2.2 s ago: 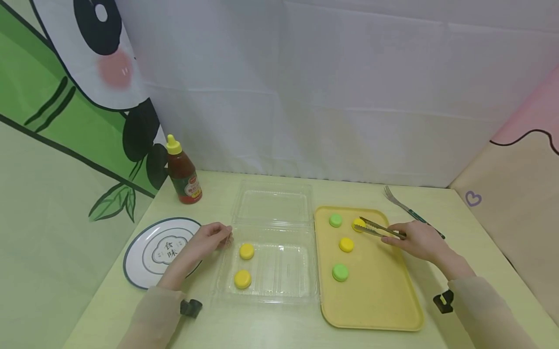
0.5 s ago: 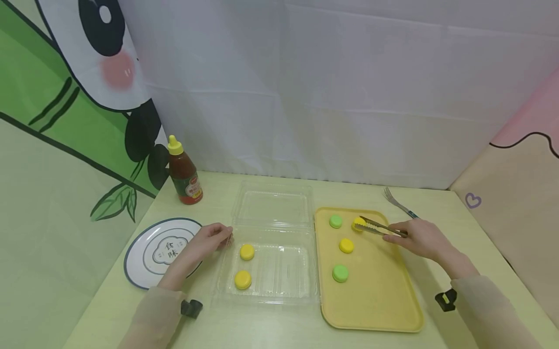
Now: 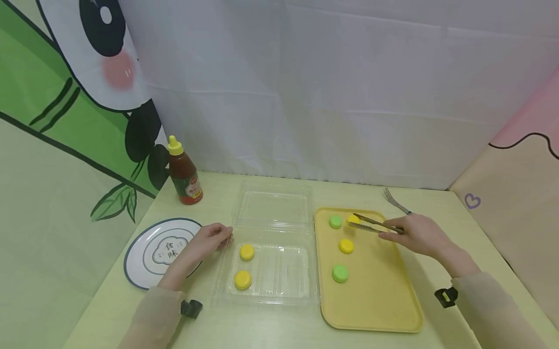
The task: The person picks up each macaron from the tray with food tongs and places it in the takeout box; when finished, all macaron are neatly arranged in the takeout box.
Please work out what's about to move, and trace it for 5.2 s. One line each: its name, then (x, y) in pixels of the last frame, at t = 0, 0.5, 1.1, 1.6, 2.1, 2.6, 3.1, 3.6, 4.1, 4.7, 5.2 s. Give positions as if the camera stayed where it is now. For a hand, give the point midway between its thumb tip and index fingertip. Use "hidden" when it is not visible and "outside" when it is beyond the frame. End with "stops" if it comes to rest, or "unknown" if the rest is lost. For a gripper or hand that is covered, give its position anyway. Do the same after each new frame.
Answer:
metal food tongs: (376, 225) (367, 226) (353, 226) (337, 231) (323, 235) (310, 241) (301, 246) (296, 249) stops
yellow macaron: (354, 221) (344, 222) (328, 223) (312, 227) (298, 233) (286, 241) (278, 246) (273, 251) stops
right hand: (372, 230) (365, 230) (349, 231) (337, 240) (326, 243) (311, 248) (305, 253) (302, 254) (298, 255) (295, 256) (293, 255)

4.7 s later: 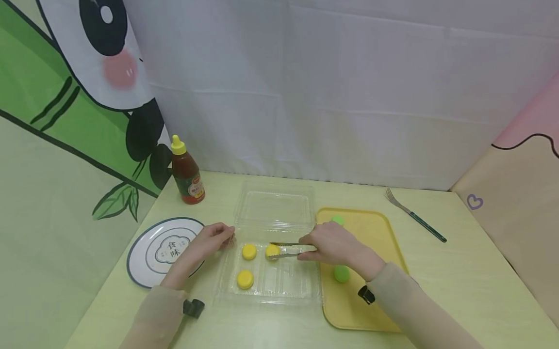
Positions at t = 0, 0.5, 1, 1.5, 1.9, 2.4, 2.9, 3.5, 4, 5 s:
metal food tongs: (295, 249) (295, 249) (295, 250) (295, 250) (297, 249) (307, 241) (320, 238) (346, 247) (359, 260) (368, 276)
right hand: (297, 256) (295, 255) (295, 256) (294, 255) (301, 256) (305, 247) (319, 244) (343, 253) (356, 265) (365, 282)

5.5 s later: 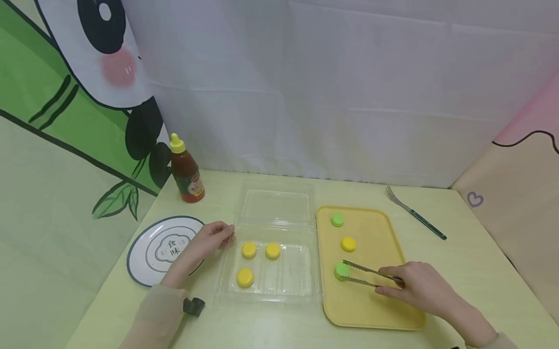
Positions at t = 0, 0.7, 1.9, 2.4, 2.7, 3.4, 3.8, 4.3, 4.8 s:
metal food tongs: (371, 276) (371, 277) (375, 274) (377, 268) (376, 265) (364, 259) (351, 259) (334, 260) (320, 262)
green macaron: (341, 271) (341, 271) (344, 268) (345, 263) (344, 260) (331, 254) (318, 255) (304, 258) (291, 263)
right hand: (368, 283) (369, 283) (373, 283) (374, 278) (374, 274) (362, 267) (348, 263) (332, 265) (324, 270)

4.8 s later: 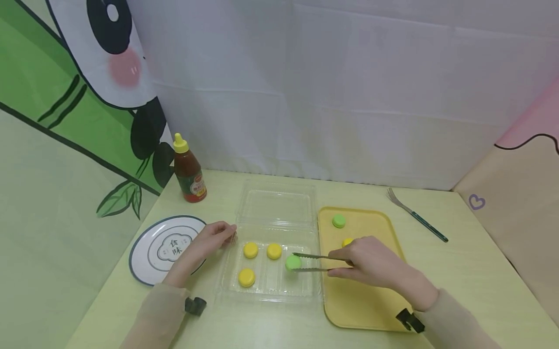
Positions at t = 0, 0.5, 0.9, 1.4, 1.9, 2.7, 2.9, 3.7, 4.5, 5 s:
metal food tongs: (322, 263) (311, 269) (305, 270) (301, 272) (299, 272) (299, 272) (299, 272) (300, 271) (311, 261) (337, 238)
green macaron: (293, 263) (282, 270) (278, 273) (274, 275) stops
right hand: (326, 270) (312, 273) (306, 275) (303, 275) (300, 274) (298, 274) (298, 273) (299, 273) (310, 265) (333, 243)

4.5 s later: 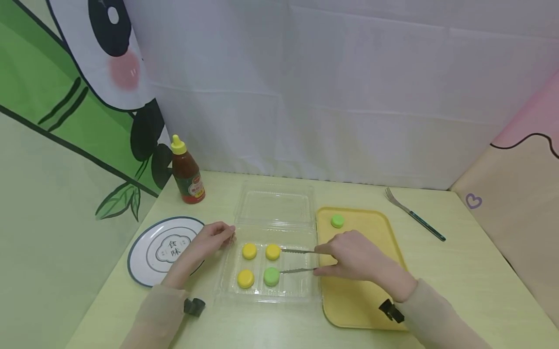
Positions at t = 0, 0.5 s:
metal food tongs: (308, 261) (334, 238)
right hand: (308, 265) (330, 242)

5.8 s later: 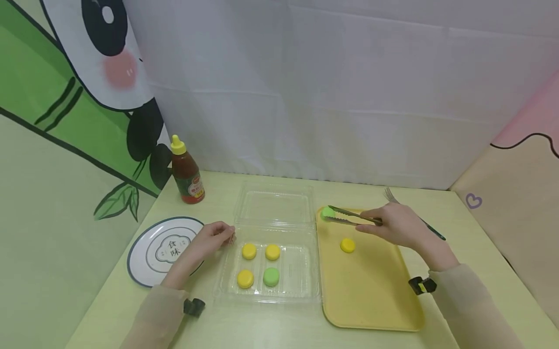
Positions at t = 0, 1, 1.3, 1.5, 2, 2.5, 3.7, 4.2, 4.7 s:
metal food tongs: (355, 219) (333, 233) (327, 237) (325, 239) (321, 244) (319, 247) stops
green macaron: (328, 213) (306, 229) (301, 234) (298, 236) (295, 242) (294, 247) (293, 251) stops
right hand: (350, 223) (338, 242) (330, 246) (327, 247) (324, 252) (323, 254) (314, 254) stops

